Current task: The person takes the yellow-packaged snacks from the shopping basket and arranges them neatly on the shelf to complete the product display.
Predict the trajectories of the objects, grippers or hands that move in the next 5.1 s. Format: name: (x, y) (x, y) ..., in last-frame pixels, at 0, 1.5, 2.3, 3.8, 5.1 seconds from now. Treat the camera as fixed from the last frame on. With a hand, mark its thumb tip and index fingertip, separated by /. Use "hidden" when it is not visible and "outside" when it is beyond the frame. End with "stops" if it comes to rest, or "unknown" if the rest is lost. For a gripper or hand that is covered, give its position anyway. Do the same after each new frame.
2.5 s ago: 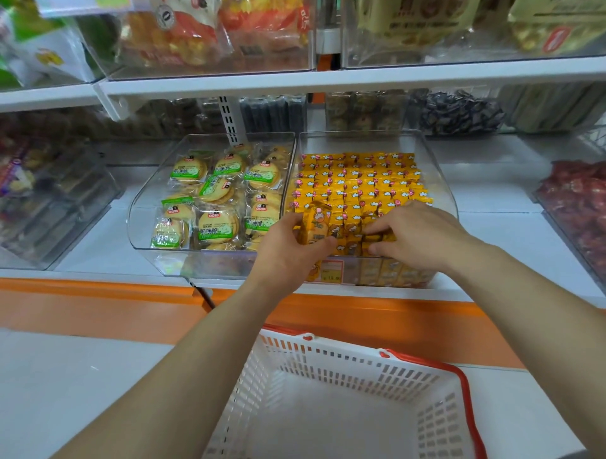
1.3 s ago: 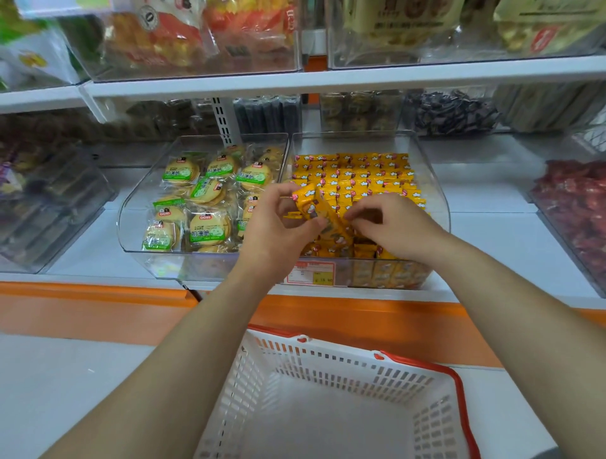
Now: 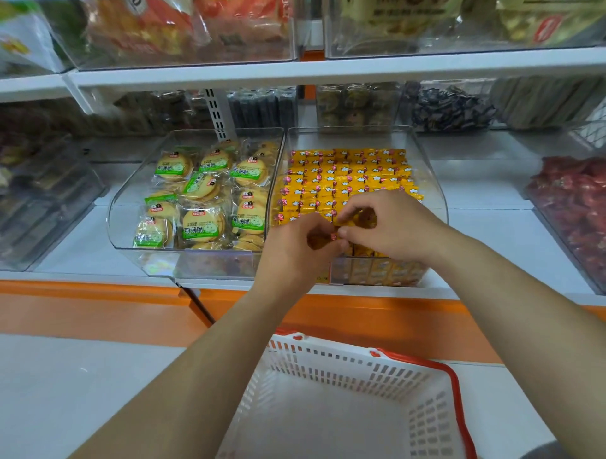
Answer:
yellow snack packet: hidden hidden hidden outside (234, 450)
left hand: (344, 240)/(337, 237) (324, 242)/(318, 245) (338, 233)/(338, 235) outside/(180, 451) (235, 385)/(226, 381)
right hand: (335, 228)/(336, 221) (342, 218)/(338, 215) (344, 217)/(368, 239) outside (232, 422)/(224, 409)

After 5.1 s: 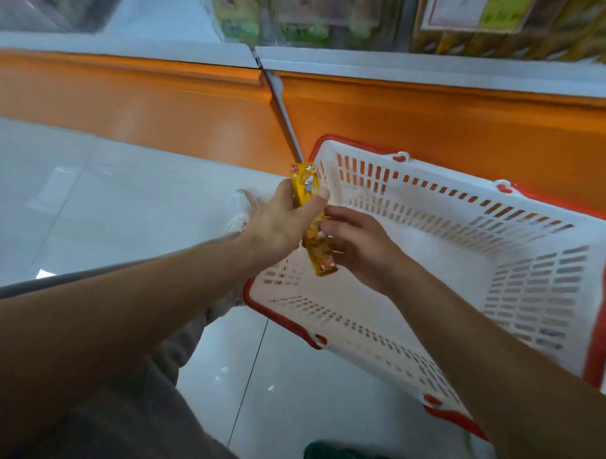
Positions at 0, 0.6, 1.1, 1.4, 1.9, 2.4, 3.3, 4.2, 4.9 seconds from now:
yellow snack packet: (319, 248) (284, 235) (286, 236) (323, 195) (532, 65) outside outside outside outside
yellow snack packet: (306, 194) (298, 200) (306, 199) (342, 147) outside outside (416, 2) outside outside
pink snack packet: (310, 292) (310, 292) (358, 273) (385, 195) outside (495, 21) outside outside outside
left hand: (327, 185)/(312, 188) (314, 199)/(298, 198) (327, 199)/(307, 194) (382, 134)/(349, 138) outside outside outside outside outside
right hand: (318, 225)/(309, 213) (353, 238)/(347, 228) (345, 258)/(361, 284) (372, 182)/(373, 198) outside outside outside outside outside

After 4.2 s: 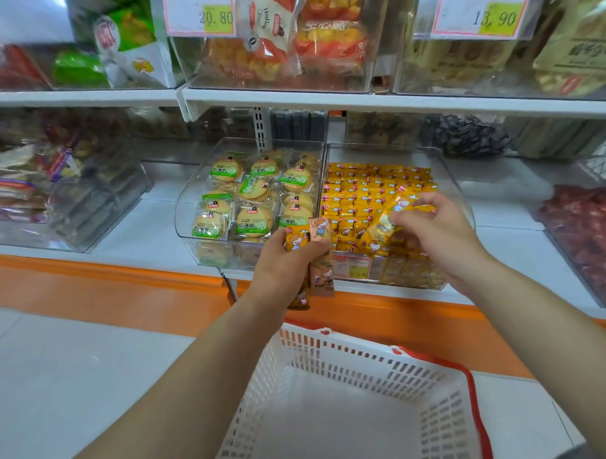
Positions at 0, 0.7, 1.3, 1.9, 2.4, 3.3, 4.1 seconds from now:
yellow snack packet: (388, 221) (372, 226) (365, 235) (365, 237) hidden hidden hidden
yellow snack packet: (297, 265) (287, 264) (293, 269) (292, 265) (309, 265) (330, 216) (345, 233)
pink snack packet: (321, 256) (308, 261) (314, 268) (313, 261) (331, 263) (391, 230) (394, 216)
left hand: (327, 236)/(298, 227) (316, 244)/(306, 238) (323, 249)/(312, 242) (320, 243)/(309, 237) (339, 248)/(325, 238) (353, 204)/(332, 192) (359, 239)/(353, 220)
right hand: (386, 213)/(403, 198) (365, 227)/(380, 198) (359, 245)/(360, 214) (357, 241)/(356, 224) (351, 220)/(343, 205) (404, 198)/(395, 192) (410, 184)/(402, 174)

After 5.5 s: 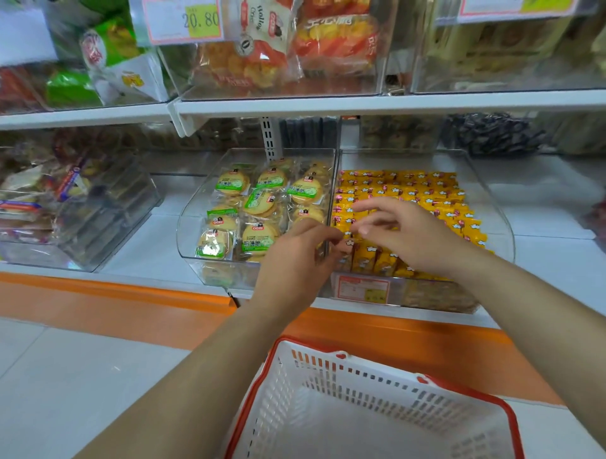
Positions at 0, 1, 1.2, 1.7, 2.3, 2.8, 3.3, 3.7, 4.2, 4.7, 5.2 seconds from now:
left hand: (339, 247)/(339, 232) (360, 295)/(363, 247) (358, 297)/(363, 249) (359, 299)/(362, 252) (361, 296)/(362, 251) (370, 294)/(380, 253) (370, 303)/(380, 263) (386, 311)/(383, 273) (340, 258)/(336, 239) (348, 252)/(346, 239) (340, 269)/(346, 245)
right hand: (356, 230)/(345, 211) (334, 232)/(335, 229) (333, 228)/(330, 228) (358, 240)/(353, 242) (369, 241)/(367, 238) (365, 237)/(367, 232) (364, 236)/(366, 230) (363, 233)/(362, 230) (339, 230)/(342, 243) (346, 212)/(346, 219) (352, 186)/(353, 192)

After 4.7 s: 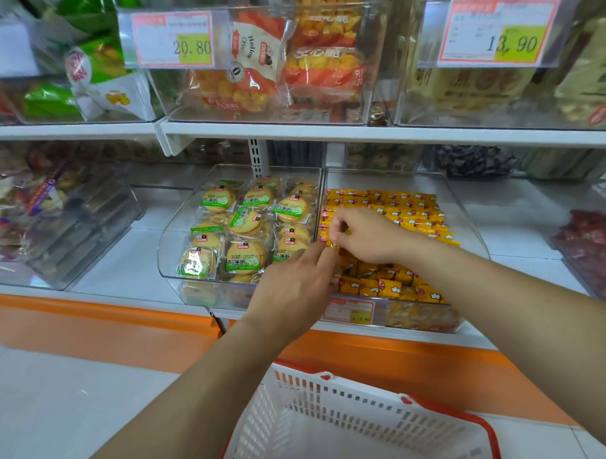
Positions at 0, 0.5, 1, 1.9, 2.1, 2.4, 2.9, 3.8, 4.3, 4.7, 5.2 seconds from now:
left hand: (334, 273)/(332, 260) (326, 290)/(332, 266) (325, 286)/(329, 278) (372, 316)/(360, 256) (374, 320)/(362, 263) (375, 318)/(361, 273) (387, 305)/(368, 261) (380, 260)/(374, 229) (382, 238)/(374, 215) (382, 227)/(372, 204) (377, 214)/(367, 193)
right hand: (332, 233)/(332, 240) (338, 207)/(339, 214) (327, 253)/(327, 253) (381, 263)/(367, 245) (383, 290)/(370, 259) (378, 303)/(369, 263) (394, 277)/(396, 244) (388, 256)/(396, 229) (387, 236)/(395, 212) (388, 225)/(394, 201) (389, 210)/(392, 192)

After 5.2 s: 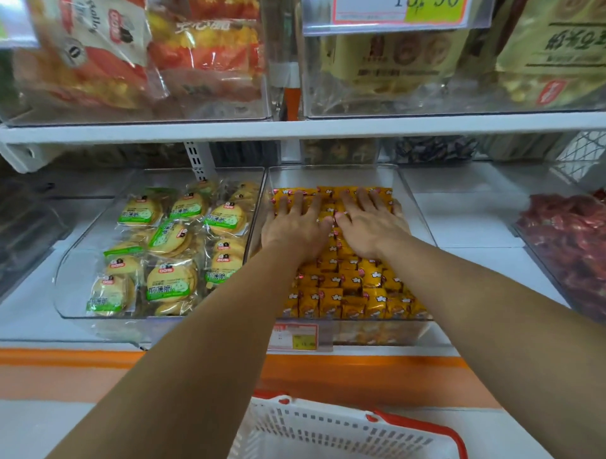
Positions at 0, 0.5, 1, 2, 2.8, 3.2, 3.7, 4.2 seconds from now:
left hand: (328, 216)/(317, 191) (329, 211)/(319, 187) (333, 202)/(317, 178) (334, 352)/(329, 298) (341, 326)/(337, 276) (335, 290)/(328, 245) (334, 282)/(327, 245) (335, 325)/(335, 280)
right hand: (340, 210)/(345, 189) (336, 210)/(344, 187) (337, 199)/(345, 187) (346, 362)/(351, 291) (345, 342)/(348, 274) (344, 296)/(351, 251) (343, 283)/(347, 240) (344, 316)/(344, 270)

